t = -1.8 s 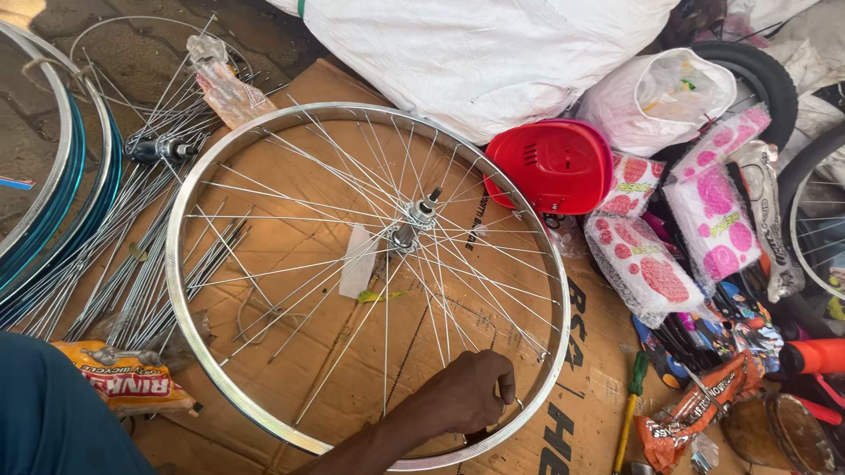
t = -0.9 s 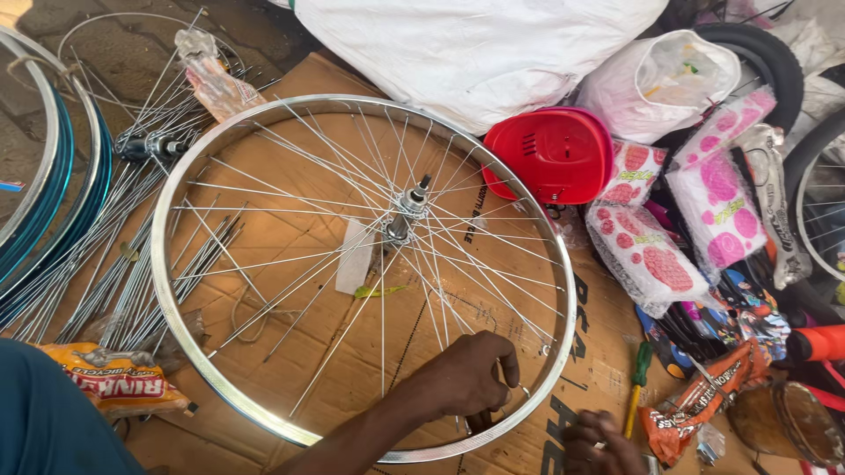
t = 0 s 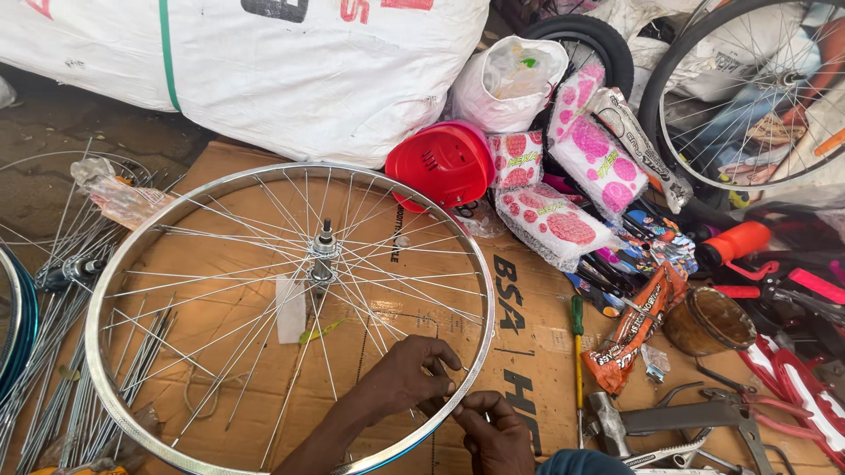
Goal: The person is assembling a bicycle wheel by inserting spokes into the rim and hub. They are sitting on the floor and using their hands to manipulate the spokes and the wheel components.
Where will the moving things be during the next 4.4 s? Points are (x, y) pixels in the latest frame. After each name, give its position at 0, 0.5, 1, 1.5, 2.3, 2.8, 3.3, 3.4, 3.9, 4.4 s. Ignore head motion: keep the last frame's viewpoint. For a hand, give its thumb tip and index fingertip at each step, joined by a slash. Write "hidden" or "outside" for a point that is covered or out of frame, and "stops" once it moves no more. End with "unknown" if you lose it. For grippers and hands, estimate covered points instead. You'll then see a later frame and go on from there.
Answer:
handful of small metal spoke nipples: hidden (488, 416) (484, 419) (480, 422) (467, 423) (472, 421) (468, 422) (467, 423) hidden hidden
left hand: (451, 385)/(454, 370) (448, 392)/(434, 377) (446, 390)/(430, 378) (445, 399)/(449, 388) (444, 385)/(445, 373) (448, 392)/(456, 376) (448, 384)/(447, 375) (443, 390)/(451, 373) (436, 390)/(443, 373) (437, 346)/(437, 322)
right hand: (458, 410)/(467, 403) (457, 411)/(464, 411) (454, 411)/(460, 409) (449, 411)/(453, 411) (440, 412)/(445, 405) (449, 404)/(449, 410) (463, 403)/(462, 392) (467, 402)/(464, 393) (478, 382)/(473, 381) (471, 374)/(467, 375)

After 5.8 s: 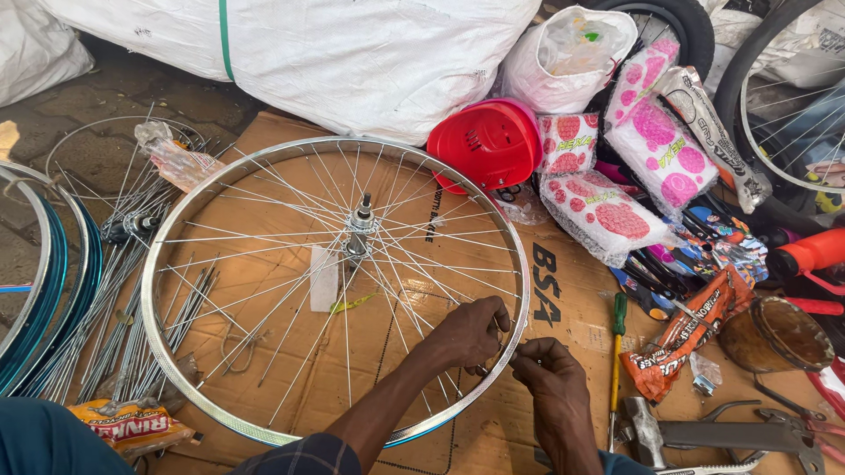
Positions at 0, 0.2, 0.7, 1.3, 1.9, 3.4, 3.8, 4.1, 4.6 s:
handful of small metal spoke nipples: hidden hidden hidden hidden hidden (487, 423) (504, 409) (501, 405) (520, 382)
left hand: (490, 345)/(496, 330) (490, 343)/(497, 330) (489, 346)/(498, 331) (501, 339)/(501, 325) (511, 350)/(506, 322) (514, 348)/(512, 318) (448, 444)/(445, 404) (452, 435)/(447, 368) (444, 433)/(432, 418)
right hand: (514, 364)/(520, 354) (512, 363)/(519, 356) (509, 366)/(514, 357) (509, 356)/(504, 355) (511, 353)/(505, 354) (490, 375)/(475, 392) (513, 360)/(496, 373) (508, 359)/(488, 373) (529, 345)/(509, 348)

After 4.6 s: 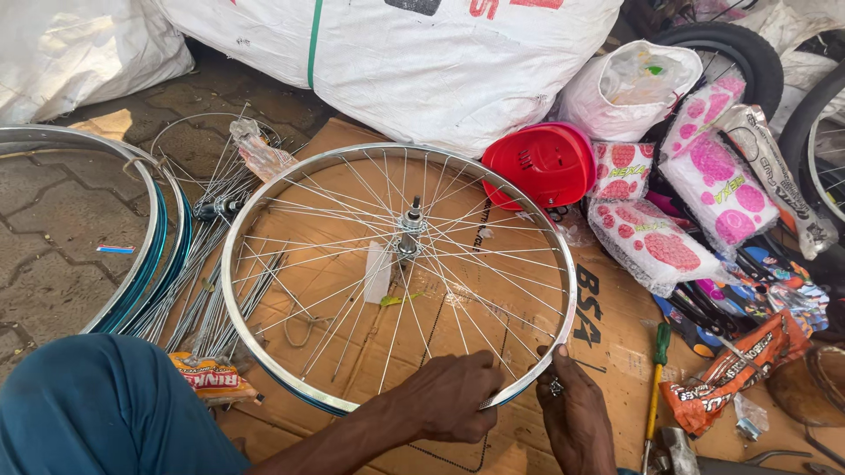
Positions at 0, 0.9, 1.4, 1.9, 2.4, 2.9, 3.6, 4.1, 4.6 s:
left hand: (486, 416)/(474, 403) (524, 343)/(535, 336) (533, 351)/(536, 338) (536, 353)/(537, 338) (540, 353)/(543, 336) (536, 337)/(535, 328) (535, 348)/(540, 314) (542, 339)/(540, 308) (531, 336)/(535, 313)
right hand: (568, 352)/(548, 355) (554, 374)/(553, 366) (543, 374)/(546, 371) (539, 370)/(545, 368) stops

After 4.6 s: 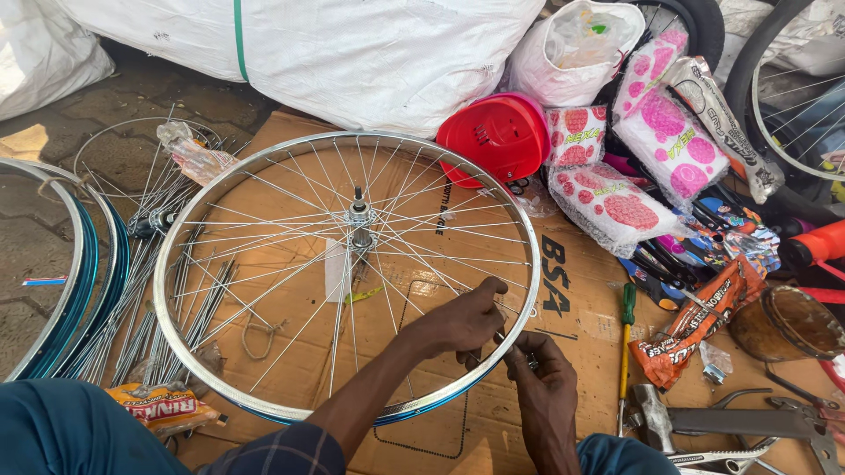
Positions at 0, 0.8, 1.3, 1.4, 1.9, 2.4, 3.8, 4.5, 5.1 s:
silver spoked bicycle wheel: (347, 277) (353, 277) (376, 282) (384, 293) (382, 294) (365, 278) (356, 284) (355, 284) (347, 282)
left hand: (496, 319)/(500, 294) (352, 238)/(347, 205) (373, 240)/(361, 213) (362, 232)/(367, 210) (345, 282)/(365, 244) (343, 255)/(342, 239) (434, 279)/(413, 286) (509, 330)/(508, 335) (509, 330)/(509, 333)
right hand: (509, 350)/(507, 346) (504, 337)/(510, 342) (550, 318)/(555, 314) (561, 321)/(568, 315) (567, 317)/(565, 315) (552, 285)/(551, 281) (544, 293)/(545, 285) (558, 307)/(549, 289) (559, 336)/(544, 348)

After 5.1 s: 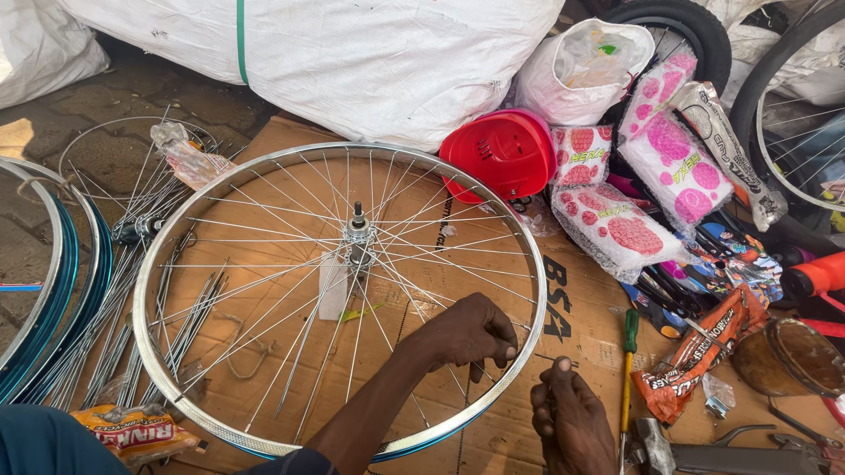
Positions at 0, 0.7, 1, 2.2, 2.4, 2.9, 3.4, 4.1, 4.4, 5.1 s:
silver spoked bicycle wheel: (341, 300) (343, 299) (343, 300) (353, 292) (351, 293) (353, 284) stops
left hand: (510, 357)/(510, 359) (508, 342)/(502, 327) (509, 345)/(499, 330) (523, 335)/(522, 320) (519, 339)/(519, 320) (517, 339)/(516, 318) (511, 338)/(514, 318) (510, 338)/(512, 319) (510, 337)/(513, 317) (520, 376)/(492, 363)
right hand: (560, 361)/(544, 371) (525, 372)/(531, 366) (524, 374)/(530, 369) (526, 360)/(525, 358) (524, 359)/(524, 358) (522, 357)/(523, 354) (519, 357)/(519, 357) (517, 359)/(518, 354) (518, 360)/(517, 357) (540, 360)/(539, 346)

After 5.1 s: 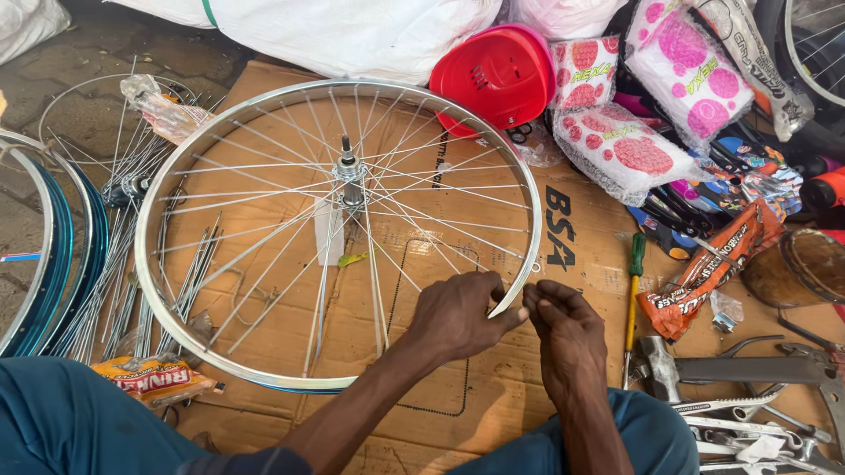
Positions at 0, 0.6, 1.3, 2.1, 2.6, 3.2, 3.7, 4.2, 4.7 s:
left hand: (519, 312)/(491, 302) (486, 286)/(497, 282) (484, 290)/(491, 280) (494, 295)/(501, 274) (492, 291)/(501, 276) (494, 303)/(498, 279) (494, 300)/(501, 279) (490, 291)/(497, 274) (496, 299)/(500, 274)
right hand: (541, 296)/(539, 283) (519, 313)/(517, 304) (502, 319)/(508, 317) (500, 316)/(502, 311) (502, 316)/(497, 317) (504, 313)/(508, 310) (503, 314)/(501, 312) (502, 314)/(499, 315) (504, 314)/(507, 310)

